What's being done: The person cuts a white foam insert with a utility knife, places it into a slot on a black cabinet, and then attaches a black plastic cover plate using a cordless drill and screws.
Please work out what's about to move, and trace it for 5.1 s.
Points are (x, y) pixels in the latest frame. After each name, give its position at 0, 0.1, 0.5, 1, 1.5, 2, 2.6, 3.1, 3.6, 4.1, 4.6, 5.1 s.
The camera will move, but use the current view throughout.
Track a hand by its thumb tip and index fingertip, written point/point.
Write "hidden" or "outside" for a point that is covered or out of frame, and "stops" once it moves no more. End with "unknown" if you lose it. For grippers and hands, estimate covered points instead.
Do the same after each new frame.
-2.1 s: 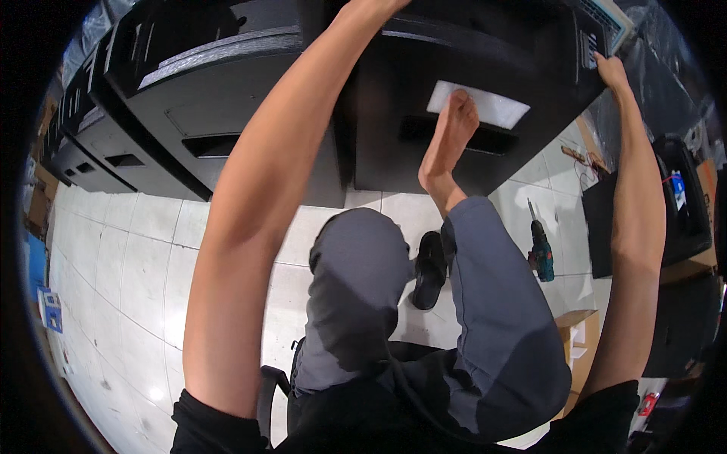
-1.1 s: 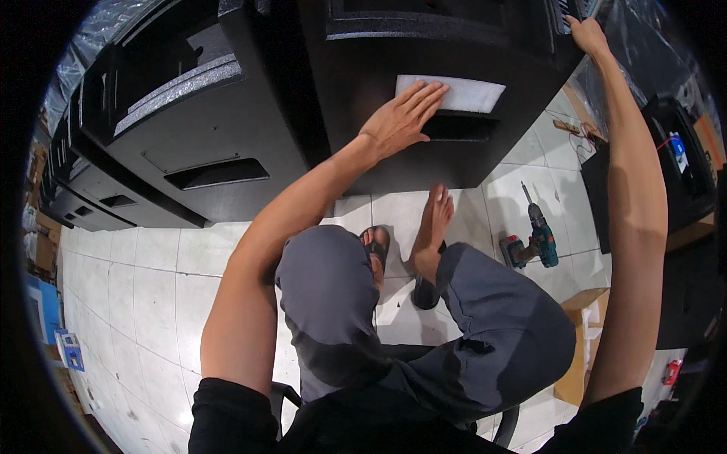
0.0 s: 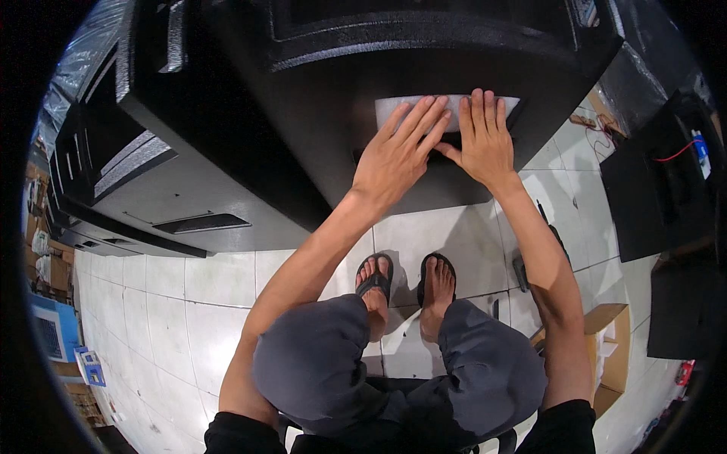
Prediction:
white foam insert: (446, 112) (446, 112) (446, 112) (446, 112) (446, 112) (450, 113) (449, 115) (487, 174) (468, 123) (447, 113) stops
left hand: (423, 156)/(447, 113) (422, 155)/(446, 111) (395, 149)/(416, 109) (400, 150)/(422, 118) (434, 157)/(444, 129) (443, 140)/(441, 101) (440, 138)/(440, 108) (466, 177)/(462, 164) (469, 182)/(458, 165) (442, 155)/(461, 114) unknown
right hand: (438, 145)/(463, 98) (443, 154)/(469, 109) (434, 148)/(463, 101) (456, 249)/(489, 194) (524, 313)/(478, 329) unknown

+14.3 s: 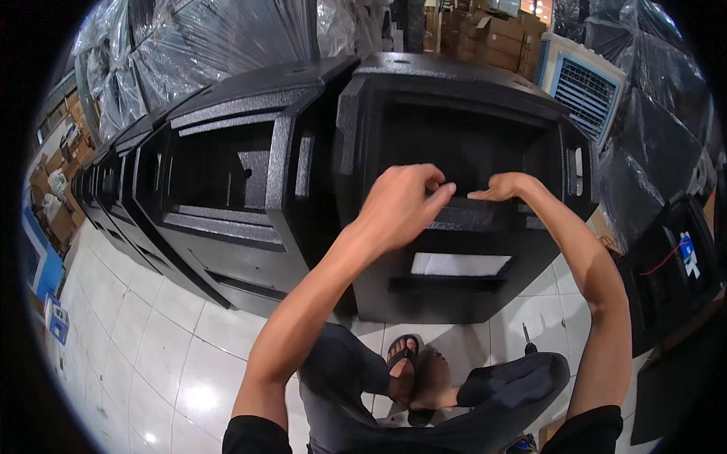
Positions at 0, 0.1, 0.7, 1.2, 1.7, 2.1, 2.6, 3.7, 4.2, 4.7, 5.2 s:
black plastic cover plate: hidden hidden hidden (490, 153) (509, 203) (492, 242) (478, 269) (432, 364) (433, 370) (442, 319) (466, 295)
left hand: (434, 198)/(424, 191) (439, 176)/(415, 176) (430, 175)/(403, 169) (430, 137)/(413, 155) (447, 183)/(446, 189) (425, 220)/(427, 225) (347, 234)/(367, 244) (249, 315)/(264, 280) (268, 292)/(256, 259) (326, 284)/(326, 258) (403, 282)/(395, 289)
right hand: (464, 195)/(493, 196) (464, 199)/(489, 200) (464, 195)/(494, 196) (518, 129)/(515, 135) (577, 199)/(571, 194) (562, 253)/(558, 232) (585, 276)/(577, 247) (612, 375)/(618, 368) (561, 407)/(554, 419) (555, 344)/(551, 341) (525, 303)/(528, 298)

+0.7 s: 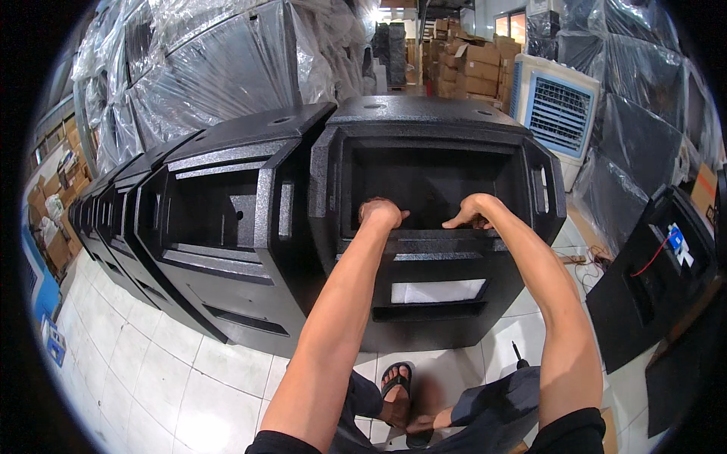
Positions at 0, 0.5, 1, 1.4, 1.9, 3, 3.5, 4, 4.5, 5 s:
black plastic cover plate: hidden (459, 188) (473, 232) (458, 268) (435, 290) (384, 356) (393, 369) (411, 335) (445, 318) (435, 308)
left hand: (409, 213)/(384, 209) (404, 178)/(391, 196) (415, 220)/(416, 226) (396, 254)/(399, 258) (327, 268)/(344, 275) (250, 328)/(262, 302) (265, 315)/(255, 287) (314, 312)/(312, 289) (386, 311)/(379, 318) (389, 303)/(379, 308)
right hand: (442, 228)/(471, 226) (483, 163)/(481, 168) (539, 219)/(533, 216) (528, 270)/(523, 252) (537, 287)/(528, 263) (564, 369)/(564, 361) (524, 404)/(512, 412) (522, 351)/(513, 348) (503, 321)/(506, 316) (481, 309)/(488, 305)

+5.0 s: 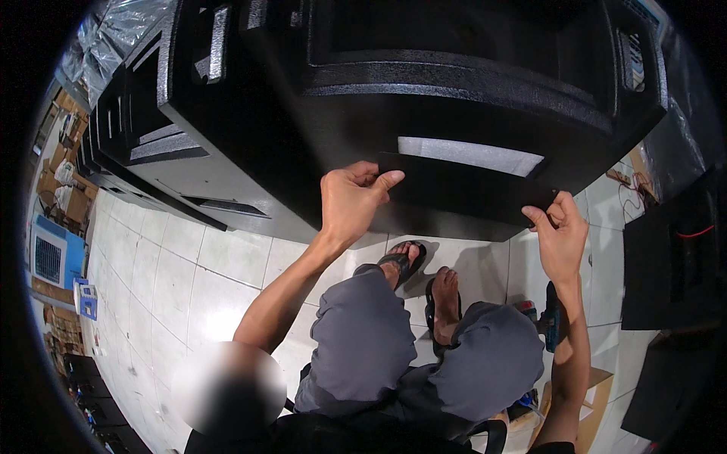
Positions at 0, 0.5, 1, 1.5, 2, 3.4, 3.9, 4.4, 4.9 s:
black plastic cover plate: (466, 191) (438, 208) (435, 260) (428, 252) (483, 223) (464, 179) (466, 205) (424, 237) (398, 228)
left hand: (399, 175)/(386, 181) (381, 180)/(386, 171) (405, 193)/(412, 190) (410, 196)/(416, 192) (420, 210)/(403, 180) (423, 186)/(406, 175) (408, 191)/(405, 182) (395, 179)/(408, 163) (390, 172)/(407, 165)
right hand: (529, 207)/(539, 204) (528, 267)/(537, 257) (453, 335)/(465, 328) (444, 327)/(459, 317) (562, 220)/(573, 216) (501, 189)/(553, 186) (527, 219)/(548, 210) (435, 312)/(454, 274) (412, 326)/(425, 269)

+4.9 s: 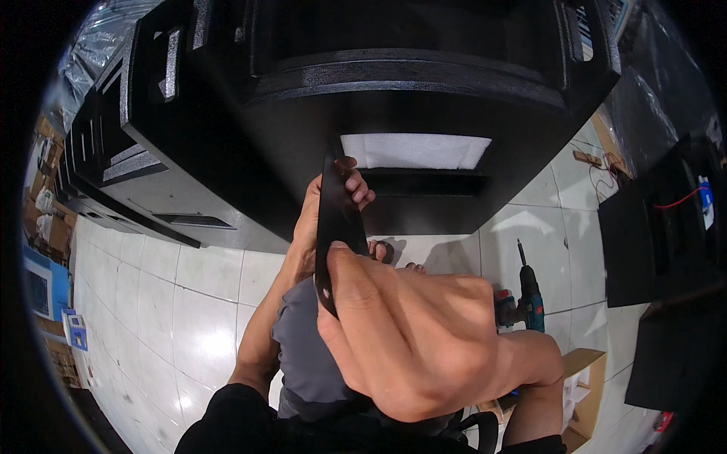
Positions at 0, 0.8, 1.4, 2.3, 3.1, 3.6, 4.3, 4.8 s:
black plastic cover plate: (338, 221) (417, 202) (413, 207) (400, 199) (390, 215) (355, 265) (358, 242) (426, 220)
left hand: (337, 171)/(355, 164) (370, 188)/(363, 187) (371, 191)/(360, 190) (359, 181)/(331, 192) (281, 158)/(317, 174) (297, 148)/(354, 183) (296, 150)/(353, 180) (378, 213)/(372, 197)
right hand: (336, 308)/(345, 251) (482, 190)/(493, 197) (471, 191)/(492, 201) (455, 184)/(492, 200) (442, 263)/(450, 250) (358, 344)/(372, 324) (378, 326)/(391, 316) (477, 233)/(491, 225)

